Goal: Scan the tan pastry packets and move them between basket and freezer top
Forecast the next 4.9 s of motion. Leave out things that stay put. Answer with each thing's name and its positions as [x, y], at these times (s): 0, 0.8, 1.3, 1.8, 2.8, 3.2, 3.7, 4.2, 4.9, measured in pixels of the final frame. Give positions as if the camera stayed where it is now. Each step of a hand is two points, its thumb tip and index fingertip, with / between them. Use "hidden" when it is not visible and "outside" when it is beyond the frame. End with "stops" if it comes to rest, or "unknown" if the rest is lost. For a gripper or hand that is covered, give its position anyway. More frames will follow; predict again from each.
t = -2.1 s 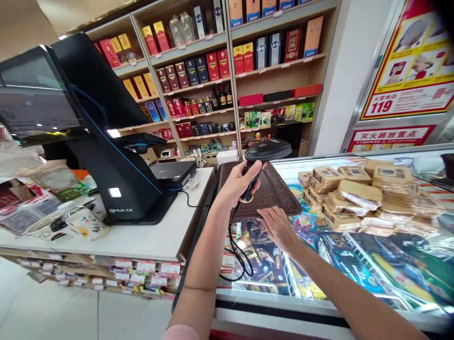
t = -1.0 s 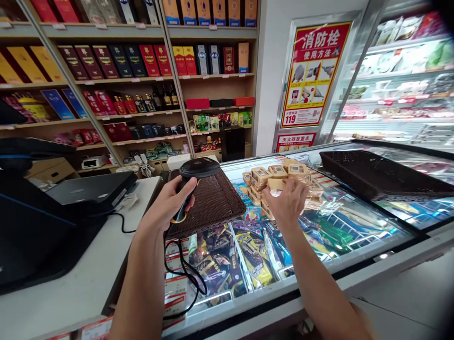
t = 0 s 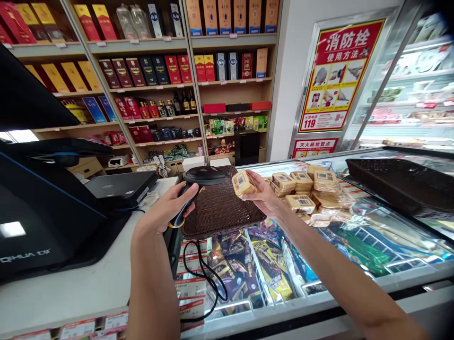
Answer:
black barcode scanner: [199, 183] [202, 180] [200, 183] [200, 178] [212, 178] [190, 183] [197, 171] [202, 173] [210, 178]
tan pastry packet: [243, 183] [235, 180] [230, 204] [218, 190] stops
tan pastry packet: [302, 179] [302, 179] [302, 179] [297, 176] [242, 173] [232, 201] [222, 197] stops
tan pastry packet: [326, 178] [326, 178] [326, 178] [326, 178] [326, 178] [326, 178] [326, 178] [312, 160] [245, 170]
left hand: [201, 185]/[199, 198] [206, 184]/[203, 194] [205, 185]/[201, 196] [203, 184]/[195, 196] [216, 181]/[206, 194] [199, 187]/[186, 198] [207, 179]/[199, 183] [208, 180]/[202, 179] [217, 183]/[212, 193]
right hand: [245, 199]/[246, 173] [241, 195]/[236, 174] [228, 212]/[227, 196] [275, 177]/[282, 171] [244, 182]/[247, 170] [233, 206]/[236, 196] [283, 172]/[294, 163] [304, 168]/[322, 152] [249, 181]/[249, 158]

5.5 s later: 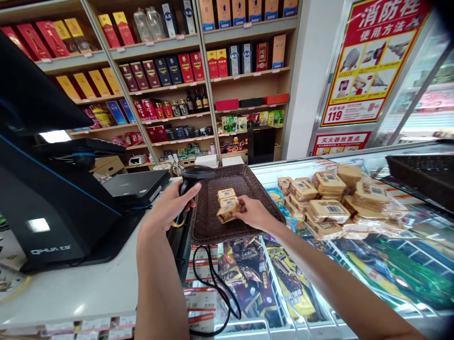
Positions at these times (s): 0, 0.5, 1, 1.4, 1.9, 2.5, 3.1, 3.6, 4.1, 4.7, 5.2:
black barcode scanner: [194, 180] [206, 175] [212, 176] [225, 179] [215, 182] [213, 175] [218, 170] [228, 177] [210, 173] stops
tan pastry packet: [328, 183] [332, 174] [298, 174] [266, 175] [257, 198] [246, 184] stops
tan pastry packet: [303, 189] [303, 189] [303, 189] [303, 189] [303, 189] [307, 184] [280, 173] [268, 169] [252, 203] [250, 196] [250, 196]
left hand: [204, 184]/[195, 194] [215, 187]/[208, 191] [221, 187]/[214, 195] [232, 188]/[224, 198] [223, 189]/[216, 197] [220, 190]/[210, 204] [227, 178]/[220, 187] [238, 190]/[230, 194] [220, 183]/[215, 189] [221, 187]/[215, 189] [223, 187]/[214, 191]
right hand: [234, 215]/[234, 202] [314, 171]/[329, 164] unknown

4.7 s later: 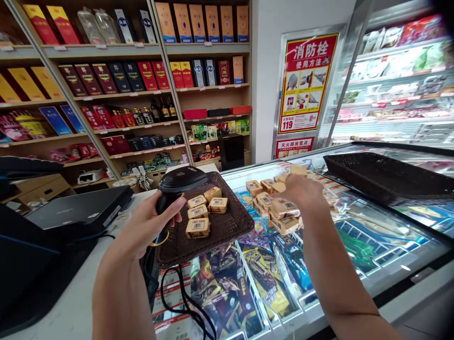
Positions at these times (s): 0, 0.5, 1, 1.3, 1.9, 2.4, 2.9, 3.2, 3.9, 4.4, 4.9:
black barcode scanner: [177, 187] [176, 187] [208, 215] [186, 191] [193, 204] [191, 197] [195, 198] [193, 194] [191, 196] [200, 202] [199, 203]
tan pastry packet: [285, 207] [285, 207] [268, 192] [255, 180] [239, 194] [233, 187] [232, 191] [230, 198] [208, 218] stops
tan pastry packet: [286, 224] [286, 224] [286, 224] [286, 224] [286, 224] [286, 224] [286, 224] [286, 224] [286, 224] [263, 255] [267, 250]
left hand: [186, 202]/[181, 205] [187, 202]/[181, 207] [207, 237]/[205, 231] [194, 207]/[189, 210] [193, 224]/[188, 225] [192, 215]/[188, 220] [201, 213]/[192, 225] [201, 208]/[191, 219] [197, 210]/[191, 213] [204, 219]/[197, 222] [203, 219]/[196, 222]
right hand: [266, 194]/[279, 184] [269, 206]/[279, 189] unknown

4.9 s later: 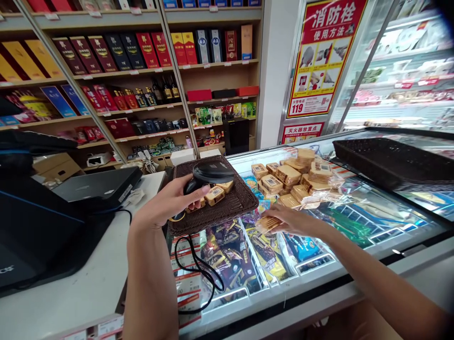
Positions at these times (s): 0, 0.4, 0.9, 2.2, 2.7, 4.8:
tan pastry packet: [269, 223] [260, 184] [244, 168] [231, 187] stops
tan pastry packet: [272, 183] hidden hidden [266, 184] [256, 177] [212, 204]
left hand: [212, 191]/[205, 194] [211, 191]/[205, 194] [208, 190]/[200, 197] [209, 188]/[200, 194] [209, 185]/[201, 193] [208, 180]/[199, 188]
right hand: [272, 230]/[262, 219] [264, 206]/[259, 179] [251, 184]/[242, 155] [276, 197]/[258, 179] [260, 191]/[250, 170] [302, 163]/[306, 154]

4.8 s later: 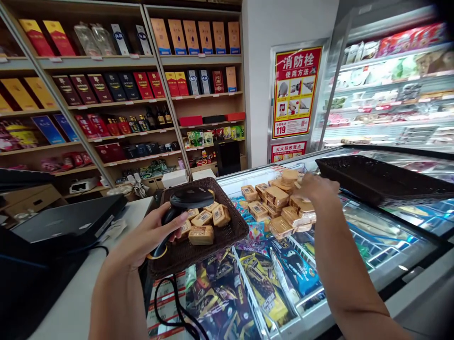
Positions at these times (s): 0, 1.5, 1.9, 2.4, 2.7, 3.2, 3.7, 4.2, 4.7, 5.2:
tan pastry packet: [306, 189] [186, 249] [182, 250] stops
tan pastry packet: [289, 176] [289, 176] [289, 176] [288, 176] [274, 171] [237, 184] [231, 201] [224, 227] stops
tan pastry packet: [277, 196] [277, 196] [277, 196] [277, 196] [277, 196] [277, 196] [277, 196] [277, 196] [276, 198] [245, 187]
right hand: [289, 187]/[292, 177] [205, 236]/[199, 224] [245, 190]/[243, 184] [279, 183]/[282, 175] [272, 178]/[273, 166] [243, 197]/[247, 177] [241, 213]/[239, 194] [237, 210]/[228, 206] [270, 200]/[273, 188] [246, 204]/[241, 181]

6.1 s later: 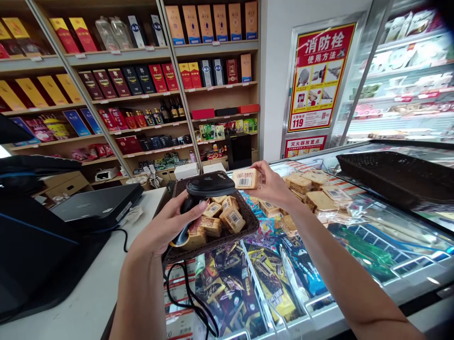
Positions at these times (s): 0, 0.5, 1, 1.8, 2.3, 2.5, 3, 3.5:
black barcode scanner: [204, 191] [201, 189] [199, 187] [198, 187] [199, 188] [201, 189] [204, 193] [189, 189]
tan pastry packet: [245, 178] [223, 198] [221, 195] [221, 195] [221, 195] [221, 195] [221, 195] hidden
tan pastry packet: [321, 201] [321, 201] [327, 195] [320, 199] [314, 199] [285, 181] [243, 187] [215, 204]
left hand: [209, 203]/[201, 209] [206, 200]/[198, 207] [210, 206]/[194, 209] [206, 201]/[195, 208] [208, 199]/[199, 207] [208, 199]/[200, 207] [212, 205]/[205, 208] [196, 200]/[190, 206]
right hand: [245, 192]/[250, 172] [234, 202]/[234, 182] [298, 192]/[311, 183] [306, 199]/[302, 188] [304, 203]/[299, 192] [285, 193]/[280, 175] [253, 197]/[253, 180] [222, 211]/[227, 199]

